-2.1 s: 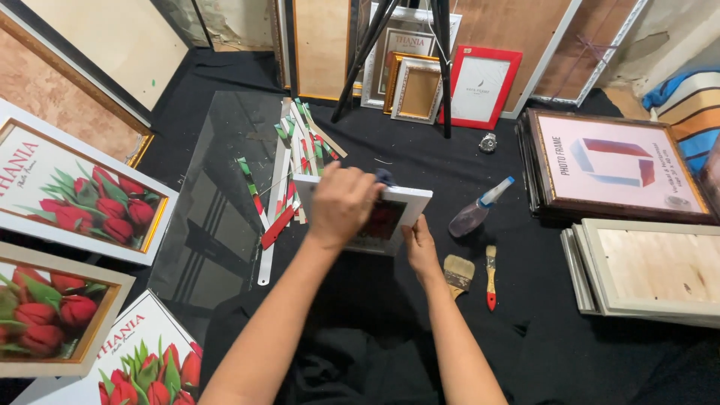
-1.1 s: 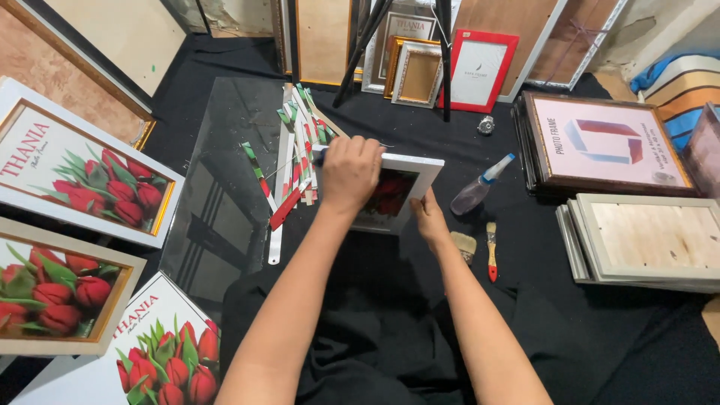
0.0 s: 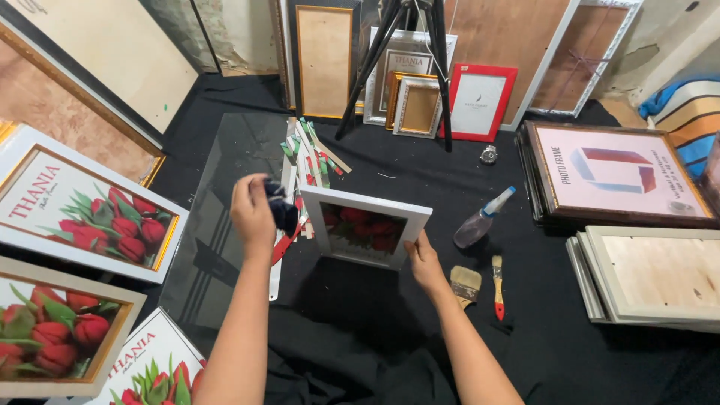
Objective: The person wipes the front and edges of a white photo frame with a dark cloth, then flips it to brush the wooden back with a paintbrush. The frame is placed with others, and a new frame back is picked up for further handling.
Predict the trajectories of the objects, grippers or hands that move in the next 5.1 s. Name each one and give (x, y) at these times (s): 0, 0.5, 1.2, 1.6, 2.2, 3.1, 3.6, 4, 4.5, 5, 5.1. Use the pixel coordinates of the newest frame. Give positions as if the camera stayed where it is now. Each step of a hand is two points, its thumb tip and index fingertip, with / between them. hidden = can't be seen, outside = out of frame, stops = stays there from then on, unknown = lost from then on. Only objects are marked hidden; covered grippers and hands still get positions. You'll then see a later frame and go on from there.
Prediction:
white photo frame with tulip print: (362, 228) (360, 224) (383, 208) (395, 223) (406, 230) (355, 222) stops
dark blue cloth: (281, 207) (308, 221) (330, 284) (334, 255) (388, 257) hidden hidden hidden hidden hidden hidden
wide paintbrush with red-tipped handle: (464, 289) (464, 289) (464, 289) (464, 289) (464, 289) (407, 262) (365, 269) (379, 251) (402, 206) (366, 174) (389, 184)
left hand: (256, 179)/(264, 179) (321, 217)/(320, 212) (323, 287)/(322, 277) (327, 266)/(336, 263) (403, 283)/(404, 254) (334, 246)/(329, 232) (332, 245)/(331, 241) stops
right hand: (407, 238)/(414, 217) (400, 252)/(401, 232) (412, 233)/(416, 218) (413, 229)/(416, 225) (408, 237)/(415, 243) (415, 272)/(423, 271) (395, 259)/(389, 261) (400, 244)/(397, 245) (415, 196)/(416, 199) (399, 167)/(396, 171) (412, 173)/(412, 175)

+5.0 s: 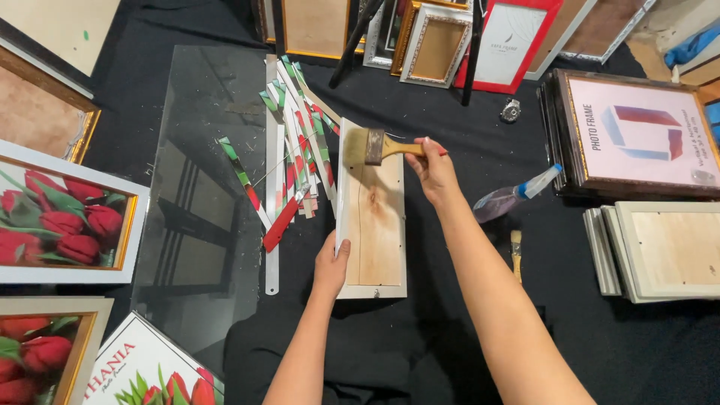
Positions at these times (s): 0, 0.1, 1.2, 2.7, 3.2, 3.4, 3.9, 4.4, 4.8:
white photo frame with tulip print: (372, 211) (373, 212) (375, 211) (419, 200) (427, 207) (425, 206) (420, 203) (414, 211) (412, 206)
dark blue cloth: hidden hidden hidden hidden (409, 253) (446, 259) (438, 247) (403, 201) (408, 178)
wide paintbrush with red-tipped handle: (382, 147) (408, 159) (440, 211) (457, 256) stops
left hand: (349, 236)/(342, 226) (346, 236)/(339, 227) (350, 235)/(343, 224) (441, 239)/(419, 221) (420, 270)/(411, 256) (451, 284)/(452, 261) (432, 269)/(444, 250) (398, 218)/(404, 200) (403, 199)/(411, 181)
right hand: (423, 138)/(418, 141) (435, 143)/(434, 145) (449, 207)/(451, 206) (458, 228)/(432, 221) (456, 230)/(450, 218) (458, 226)/(452, 216) (455, 227)/(446, 219) (444, 231)/(438, 221) (440, 227)/(436, 218)

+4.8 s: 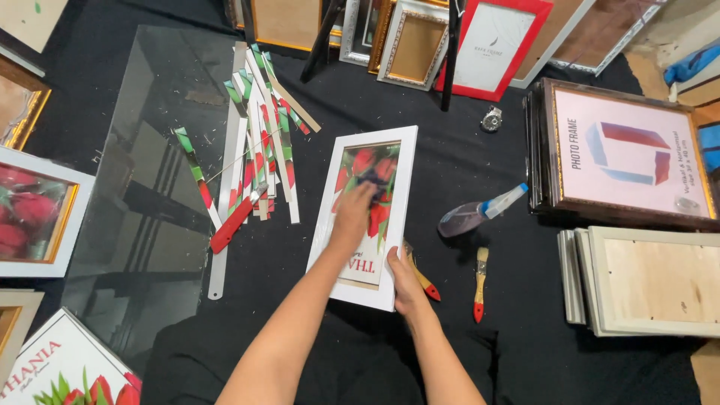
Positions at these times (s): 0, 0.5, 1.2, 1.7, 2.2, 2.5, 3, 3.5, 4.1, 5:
white photo frame with tulip print: (364, 214) (360, 212) (348, 209) (351, 211) (352, 215) (354, 216) (355, 208) (380, 198) (359, 236) (137, 387)
dark blue cloth: (372, 182) (349, 158) (314, 146) (318, 213) (315, 261) (349, 198) (327, 153) (298, 222) (296, 233) (296, 233)
left hand: (366, 203)/(375, 185) (336, 176)/(344, 154) (306, 167)/(311, 143) (317, 240)/(319, 219) (320, 284)/(314, 262) (338, 215)/(343, 194) (322, 171)/(321, 148) (302, 246)/(290, 218) (283, 288)/(287, 267) outside
right hand: (388, 239)/(392, 228) (383, 245)/(382, 231) (377, 243)/(372, 227) (375, 235)/(376, 225) (377, 239)/(377, 226) (379, 242)/(380, 229) (379, 236)/(379, 225) (409, 226)/(409, 210) (400, 238)/(388, 230) (218, 345)/(233, 306)

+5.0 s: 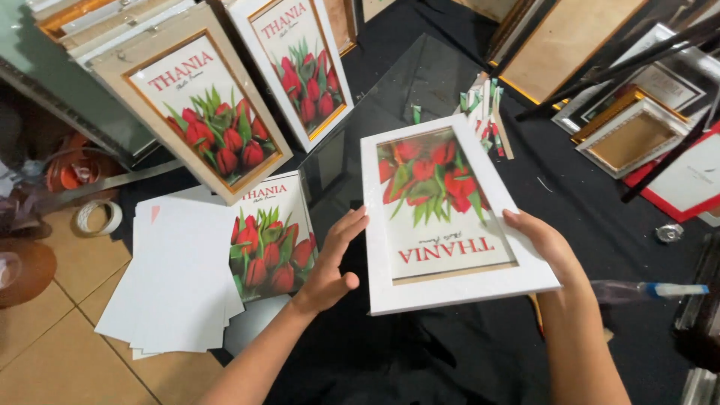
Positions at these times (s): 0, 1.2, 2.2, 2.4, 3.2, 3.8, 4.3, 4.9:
white photo frame with tulip print: (448, 208) (266, 156) (211, 124) (222, 143) stops
left hand: (352, 293)/(369, 218) (205, 168)/(194, 163) (167, 105)/(151, 103) (247, 120)/(239, 118) (428, 212)/(429, 206) (513, 328)/(548, 305) (503, 327)/(543, 304) (504, 329)/(545, 305)
right hand: (495, 216)/(486, 209) (310, 111)/(296, 141) (332, 212)/(321, 220) (363, 219)/(349, 224) (535, 285)/(523, 278) outside outside outside

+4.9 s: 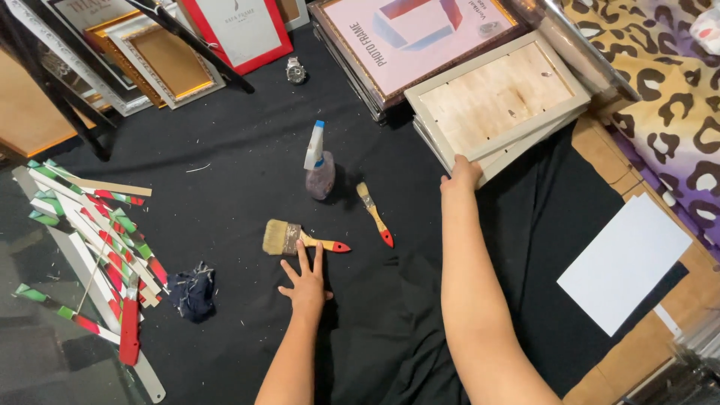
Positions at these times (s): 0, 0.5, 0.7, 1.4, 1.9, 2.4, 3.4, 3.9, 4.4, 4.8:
dark blue cloth: (193, 292) (193, 292) (193, 292) (193, 292) (193, 292) (181, 286) (264, 237) (305, 212) stops
beige photo frame with wooden back: (496, 98) (504, 97) (504, 98) (382, 64) (227, 193) (227, 214) (199, 266) (167, 290) (196, 263) (227, 255)
left hand: (327, 298)/(319, 244) (327, 300)/(319, 246) (326, 302)/(318, 246) (327, 300)/(319, 243) (331, 297)/(322, 245) (201, 308)/(201, 294) (134, 289)/(78, 271) (139, 315)/(132, 315) (161, 280)/(155, 286) (187, 269)/(182, 277)
right hand: (457, 150)/(473, 159) (486, 138)/(469, 155) (488, 136)/(472, 142) (417, 138)/(413, 142) (296, 212)/(302, 211) (285, 231)/(298, 224) (271, 265)/(279, 256) (142, 282)/(92, 227) (254, 288)/(246, 259) (286, 269)/(281, 250)

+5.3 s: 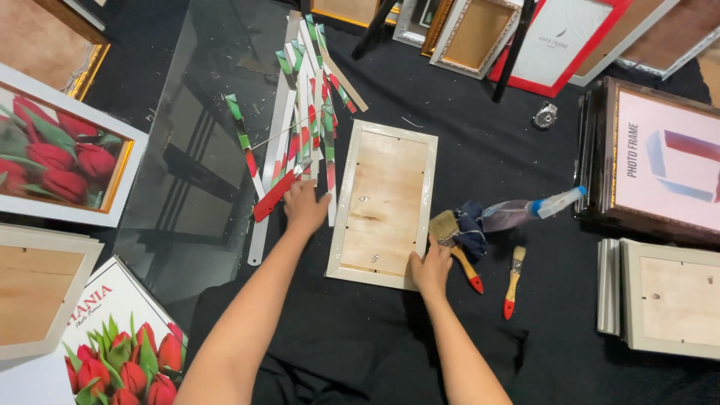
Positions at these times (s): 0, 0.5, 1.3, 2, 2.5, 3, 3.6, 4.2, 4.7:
red utility knife: (276, 195) (282, 177) (229, 193) stops
left hand: (328, 196)/(314, 183) (289, 196)/(274, 189) (291, 186)/(286, 162) (296, 168)/(287, 141) (292, 161)/(284, 143) (284, 148)/(284, 142) (269, 146)/(269, 144) (279, 165)/(282, 151) (296, 167)/(281, 141)
right hand: (414, 254)/(432, 238) (415, 255)/(427, 237) (371, 211)/(372, 197) (296, 123)/(314, 109) (315, 201)/(327, 184) (314, 176)/(326, 167) (308, 118)/(320, 115) (315, 124)/(328, 133) (283, 129)/(306, 116)

